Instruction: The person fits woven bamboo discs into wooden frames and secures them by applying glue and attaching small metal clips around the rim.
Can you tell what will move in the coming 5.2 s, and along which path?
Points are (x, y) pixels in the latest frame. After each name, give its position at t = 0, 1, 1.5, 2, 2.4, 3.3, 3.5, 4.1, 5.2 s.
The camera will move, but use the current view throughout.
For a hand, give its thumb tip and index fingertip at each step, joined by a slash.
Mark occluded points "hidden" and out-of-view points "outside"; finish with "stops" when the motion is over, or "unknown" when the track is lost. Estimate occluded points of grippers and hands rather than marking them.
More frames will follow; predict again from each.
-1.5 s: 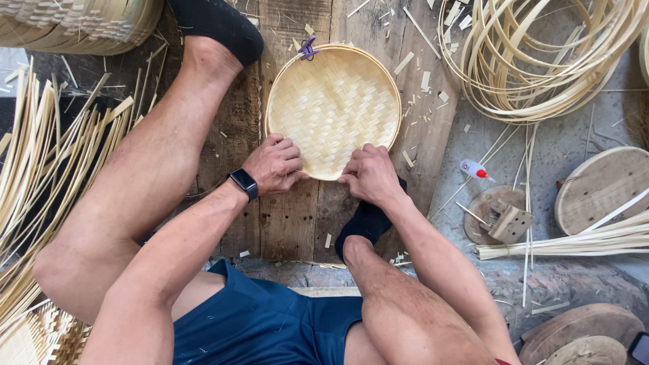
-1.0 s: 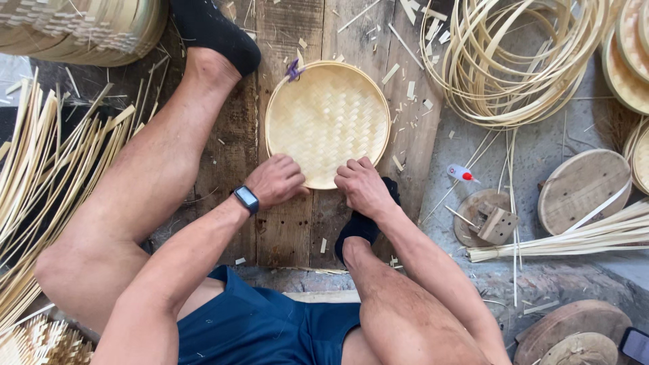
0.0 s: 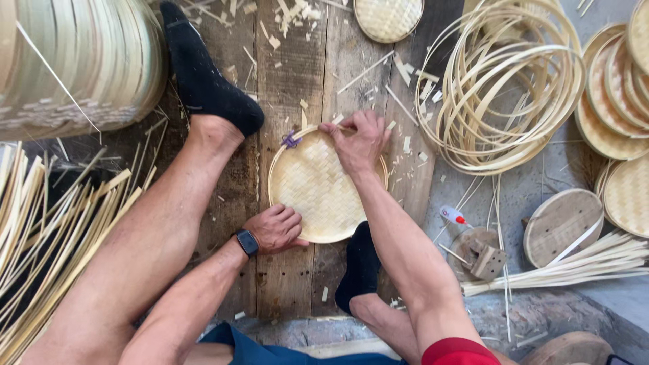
purple clip: (290, 140) (290, 140) (290, 140) (290, 140) (300, 144) (259, 159) stops
left hand: (308, 244)/(292, 230) (314, 246)/(295, 233) (317, 247)/(298, 235) (319, 250)/(303, 236) (321, 248)/(304, 233) (298, 238)/(294, 231) (295, 236)/(294, 229) (299, 237)/(292, 230) (293, 230)/(289, 225)
right hand: (317, 131)/(341, 129) (375, 152)/(383, 152) (386, 178)/(396, 180) (307, 174)/(298, 147) (317, 152)/(313, 128) (309, 248)/(314, 245) (322, 249)/(322, 243) (323, 252)/(330, 240) (308, 238)/(311, 238)

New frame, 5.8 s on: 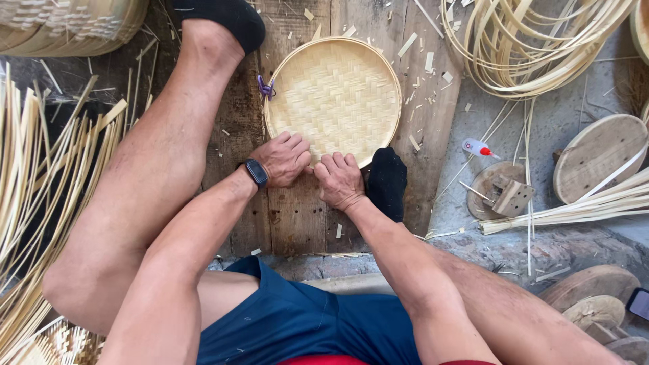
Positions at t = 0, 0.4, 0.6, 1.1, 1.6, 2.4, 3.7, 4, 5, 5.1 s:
round woven bamboo tray: (332, 104) (331, 107) (330, 106) (329, 106) (329, 109) (319, 112) (315, 110) (315, 108) (326, 100) (324, 102)
left hand: (310, 165)/(299, 158) (305, 170)/(301, 165) (306, 168)/(301, 166) (304, 170)/(299, 167) (305, 170)/(304, 164) (293, 176)/(294, 169) (286, 172)/(289, 165) (290, 171)/(296, 161) (294, 158)/(280, 163) (293, 158)/(282, 165)
right hand: (322, 176)/(321, 171) (328, 177)/(326, 172) (330, 176)/(328, 174) (327, 175)/(324, 175) (322, 181)/(326, 173) (312, 184)/(310, 178) (308, 178)/(307, 176) (317, 179)/(323, 173) (428, 181)/(444, 169) (382, 170)/(394, 173)

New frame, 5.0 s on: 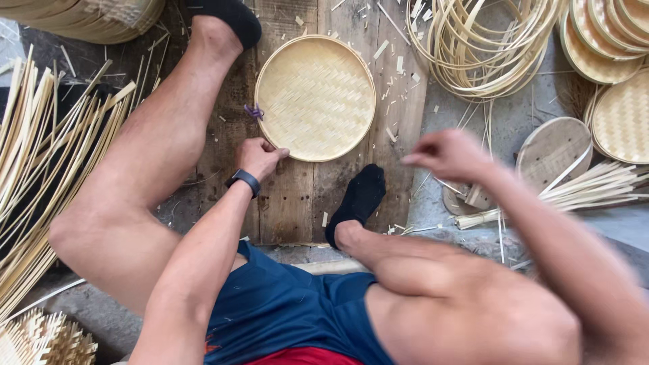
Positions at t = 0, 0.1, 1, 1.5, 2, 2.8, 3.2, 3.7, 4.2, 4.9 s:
round woven bamboo tray: (315, 98) (314, 101) (307, 100) (304, 95) (315, 90) (329, 104) (330, 99) (337, 102) (333, 94) (338, 95)
left hand: (286, 151)/(273, 155) (285, 151)/(275, 157) (291, 153)/(287, 166) (288, 144)/(284, 158) (300, 144)/(296, 147) (297, 159)/(296, 148) (313, 156)/(303, 153) (298, 73)/(291, 58) (288, 73)/(280, 61) (295, 67)/(287, 69)
right hand: (406, 160)/(420, 153) (366, 155)/(377, 161) (346, 142)/(356, 153) (362, 130)/(367, 132) (345, 141)/(345, 142) (325, 177)/(332, 157) (325, 160)/(335, 155) (337, 80)/(347, 44) (313, 71)/(325, 42) (328, 41)/(353, 44)

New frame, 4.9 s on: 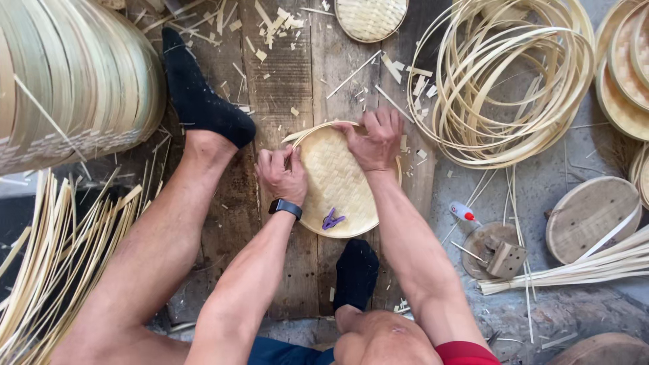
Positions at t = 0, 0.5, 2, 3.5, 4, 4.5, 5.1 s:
left hand: (297, 150)/(289, 153) (274, 160)/(282, 160) (296, 206)/(290, 206) (277, 180)/(263, 158) (276, 185)/(266, 172) (348, 144)/(344, 128) (347, 130)/(345, 122)
right hand: (330, 126)/(359, 126) (411, 173)/(413, 174) (403, 192)/(412, 174) (375, 212)/(388, 192) (386, 195)/(394, 177) (379, 152)/(383, 144) (363, 135)/(374, 132)

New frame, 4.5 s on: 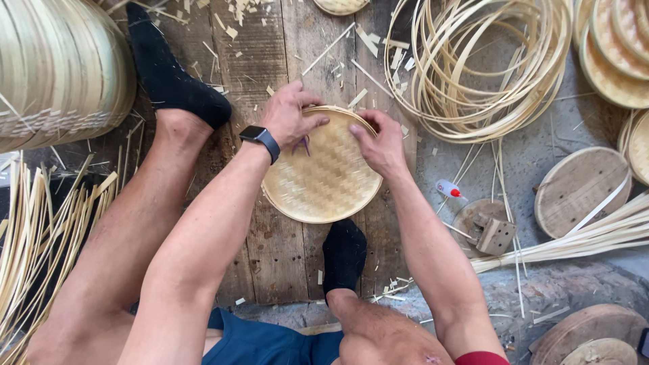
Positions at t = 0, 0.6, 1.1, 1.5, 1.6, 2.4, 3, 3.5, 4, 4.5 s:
round woven bamboo tray: (321, 164) (321, 159) (317, 154) (316, 154) (313, 153) (318, 158) (317, 165) (310, 175) (307, 181) (318, 204)
purple clip: (301, 144) (301, 144) (301, 144) (301, 144) (301, 144) (301, 144) (301, 144) (349, 196) (434, 131) (434, 131)
left hand: (323, 120)/(319, 105) (322, 107)/(319, 99) (315, 102)/(309, 102) (280, 111)/(276, 105) (261, 122)/(262, 112) (263, 147)/(257, 134) (260, 157)/(258, 151) (251, 175)/(247, 169) (242, 207)/(237, 188) (298, 213)/(303, 204)
right hand: (356, 127)/(360, 119) (339, 112)/(349, 108) (327, 98)/(346, 102) (371, 154)/(384, 141) (373, 168)/(377, 156) (373, 173)/(378, 164) (414, 203)/(425, 203) (338, 198)/(351, 180) (371, 181)/(378, 156) (347, 195)/(348, 183)

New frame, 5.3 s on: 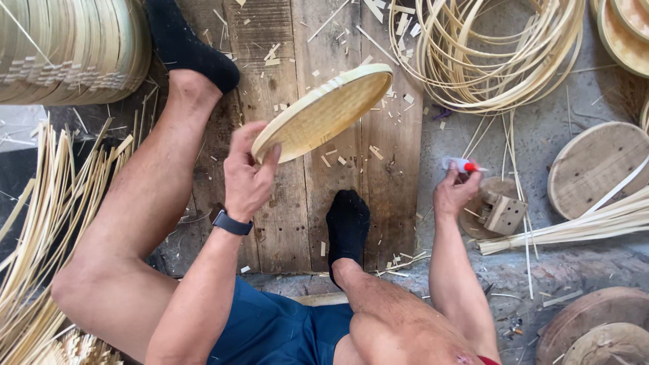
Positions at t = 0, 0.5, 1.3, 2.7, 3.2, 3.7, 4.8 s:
round woven bamboo tray: (322, 114) (339, 122) (339, 122) (322, 130) (317, 131) (312, 113) (311, 114)
small glue bottle with red cap: (459, 165) (333, 163) (335, 164) (450, 174) stops
left hand: (273, 149)/(264, 133) (283, 159)/(290, 139) (285, 161)/(293, 139) (276, 164)/(262, 149) (267, 147)/(259, 137) (316, 178)/(313, 176) (321, 179)/(311, 175)
right hand: (450, 161)/(469, 154) (333, 169)/(336, 149) (337, 170)/(341, 153) (402, 170)/(415, 161) (369, 154)/(373, 151) (345, 168)/(346, 163) (333, 178)/(343, 165)

